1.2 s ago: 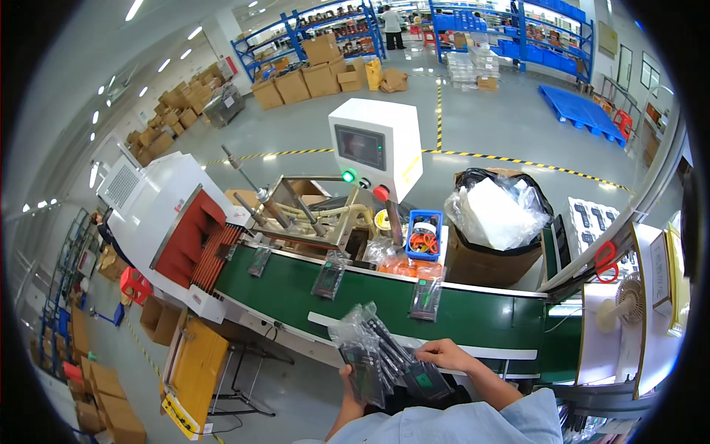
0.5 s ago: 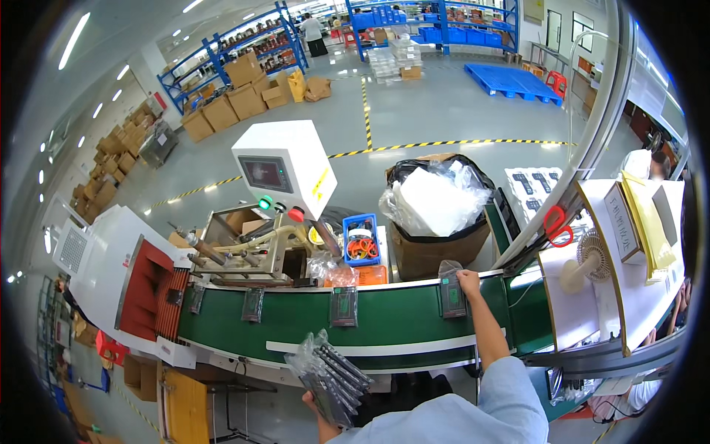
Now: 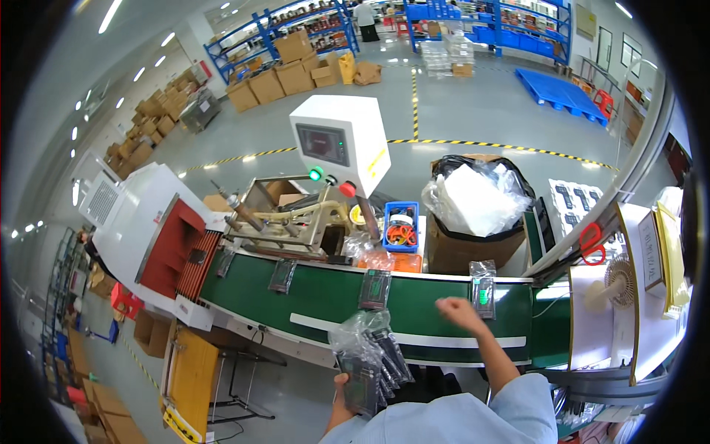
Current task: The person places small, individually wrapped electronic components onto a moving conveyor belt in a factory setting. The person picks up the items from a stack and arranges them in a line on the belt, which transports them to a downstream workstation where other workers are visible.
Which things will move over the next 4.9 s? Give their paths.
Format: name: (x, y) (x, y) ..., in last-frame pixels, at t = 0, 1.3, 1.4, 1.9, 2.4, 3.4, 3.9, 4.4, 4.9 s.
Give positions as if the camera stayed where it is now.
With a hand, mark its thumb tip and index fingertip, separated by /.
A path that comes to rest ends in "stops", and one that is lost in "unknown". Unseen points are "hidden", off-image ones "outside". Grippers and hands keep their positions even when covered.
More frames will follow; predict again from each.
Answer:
stack of bagged black components: hidden hidden hidden hidden hidden (385, 373) (374, 362) (371, 344) (362, 357)
bagged black component with green label: hidden (374, 366) (381, 362) (485, 311) (483, 295) (470, 291) stops
bagged black component with green label: hidden hidden hidden hidden hidden hidden (417, 351) (428, 360) (524, 303)
right hand: (443, 303)/(442, 303) (409, 357)/(409, 357) (408, 358)/(406, 357) (499, 294)/(496, 295) (490, 280)/(490, 280) (421, 340)/(419, 343) (437, 331)/(432, 332) (436, 344)/(432, 341) (534, 280)/(531, 282)

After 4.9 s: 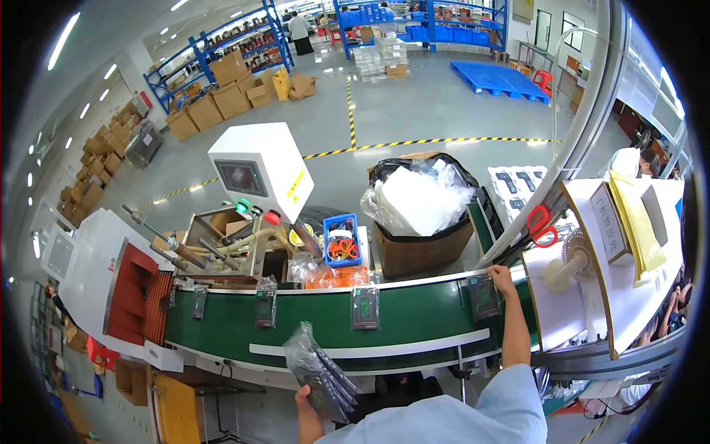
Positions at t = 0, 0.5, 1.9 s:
stack of bagged black components: (322, 377) (337, 380) (318, 372)
bagged black component with green label: (481, 295) (436, 293) (432, 299)
left hand: (306, 387)/(324, 366) (321, 391)/(332, 377) (306, 379)/(318, 366)
right hand: (488, 270)/(487, 272) (449, 274)/(450, 274) (373, 367)/(371, 366)

